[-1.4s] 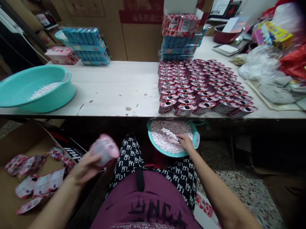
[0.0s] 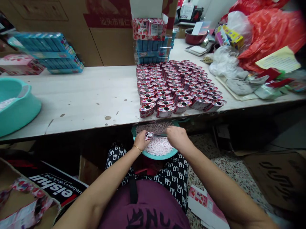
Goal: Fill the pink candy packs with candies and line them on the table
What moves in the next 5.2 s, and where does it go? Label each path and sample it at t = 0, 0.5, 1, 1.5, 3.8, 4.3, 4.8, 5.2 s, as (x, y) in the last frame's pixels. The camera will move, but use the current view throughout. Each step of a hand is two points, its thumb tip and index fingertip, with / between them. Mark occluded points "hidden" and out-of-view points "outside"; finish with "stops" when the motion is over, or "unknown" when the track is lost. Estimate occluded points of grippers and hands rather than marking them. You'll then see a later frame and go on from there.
long metal scoop: hidden (159, 138) (158, 132) (160, 131) hidden (159, 139) (156, 138) (158, 137)
pink candy pack: (149, 135) (139, 133) (146, 133) (147, 134) (131, 94) stops
pink candy pack: hidden hidden hidden hidden hidden hidden (62, 194) (134, 202)
left hand: (151, 139)/(149, 134) (142, 136)/(139, 131) (146, 137)/(147, 130) (149, 136)/(147, 131) (22, 210)/(5, 208) unknown

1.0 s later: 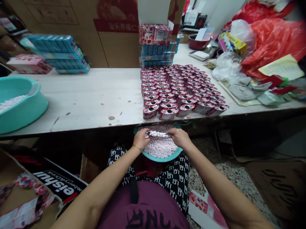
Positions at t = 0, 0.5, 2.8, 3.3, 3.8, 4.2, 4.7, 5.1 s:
long metal scoop: (161, 134) (163, 132) hidden (161, 141) (158, 140) (160, 139) (162, 138) (165, 133)
pink candy pack: (148, 134) (149, 135) (135, 96) stops
pink candy pack: hidden hidden hidden hidden (66, 191) (136, 202) (150, 172) (151, 133)
left hand: (149, 138)/(150, 132) (152, 138)/(150, 133) (24, 206)/(9, 203) unknown

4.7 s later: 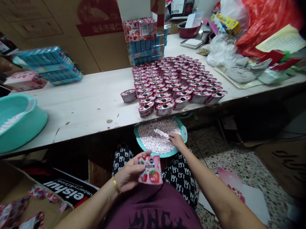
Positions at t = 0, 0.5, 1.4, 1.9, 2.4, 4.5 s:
long metal scoop: (162, 134) (163, 129) (170, 133) (159, 135) (158, 130) (160, 138)
pink candy pack: (150, 170) (150, 131) (144, 131) (140, 131) (147, 134) (129, 100)
left hand: (146, 169)/(151, 154) (153, 135)/(152, 128) (146, 134)/(142, 129) (142, 134)/(138, 129) (148, 136)/(149, 130) (45, 193)/(48, 183)
right hand: (169, 138)/(165, 136) (173, 129)/(168, 130) (176, 131)/(174, 133) (166, 134)/(163, 134) (170, 129)/(166, 131) (162, 138)/(159, 137)

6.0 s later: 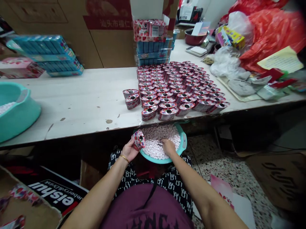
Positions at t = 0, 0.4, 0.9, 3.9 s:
pink candy pack: (139, 139) (143, 137) (147, 137) (130, 105)
left hand: (135, 138)/(137, 135) (139, 136)/(141, 132) (143, 137)/(146, 135) (70, 178)/(83, 161)

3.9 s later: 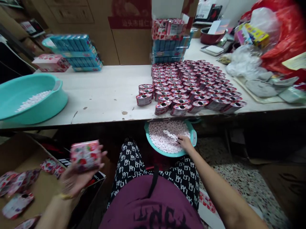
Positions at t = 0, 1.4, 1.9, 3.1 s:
long metal scoop: (171, 135) (168, 135) (173, 132) (179, 133)
pink candy pack: (86, 156) (160, 130) (154, 128) (160, 130)
left hand: (98, 151)/(105, 142) (163, 132)/(160, 129) (156, 132)/(155, 126) (156, 134)/(157, 130)
right hand: (177, 140)/(173, 139) (172, 139)/(168, 138) (181, 134)/(177, 133) (191, 136)/(185, 136)

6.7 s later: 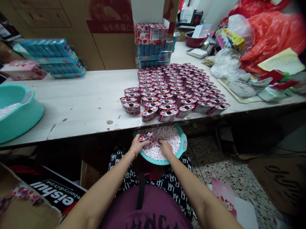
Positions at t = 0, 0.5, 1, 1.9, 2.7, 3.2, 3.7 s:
long metal scoop: (159, 142) (161, 137) (160, 138) (174, 135) (170, 146) (161, 143) hidden
pink candy pack: (132, 90) (132, 90) (132, 90) (132, 90) (129, 90) (129, 90) (124, 87)
pink candy pack: (128, 101) (128, 101) (128, 101) (128, 101) (122, 98) (121, 97) (114, 94)
pink candy pack: (131, 108) (131, 108) (131, 108) (131, 108) (136, 106) (137, 105) hidden
pink candy pack: (147, 138) (145, 138) (148, 140) (131, 121) (135, 113) (137, 112) (132, 107)
left hand: (149, 141)/(144, 136) (147, 142)/(147, 135) (149, 143)/(149, 136) (136, 127)/(132, 119) (138, 119)/(138, 95) (140, 117)/(138, 97) (135, 109)/(133, 94)
right hand: (161, 144)/(157, 143) (171, 139)/(166, 139) (170, 137)/(168, 139) (186, 139)/(179, 136) (180, 149)/(174, 147) (171, 139)/(163, 137) (118, 92)/(122, 88)

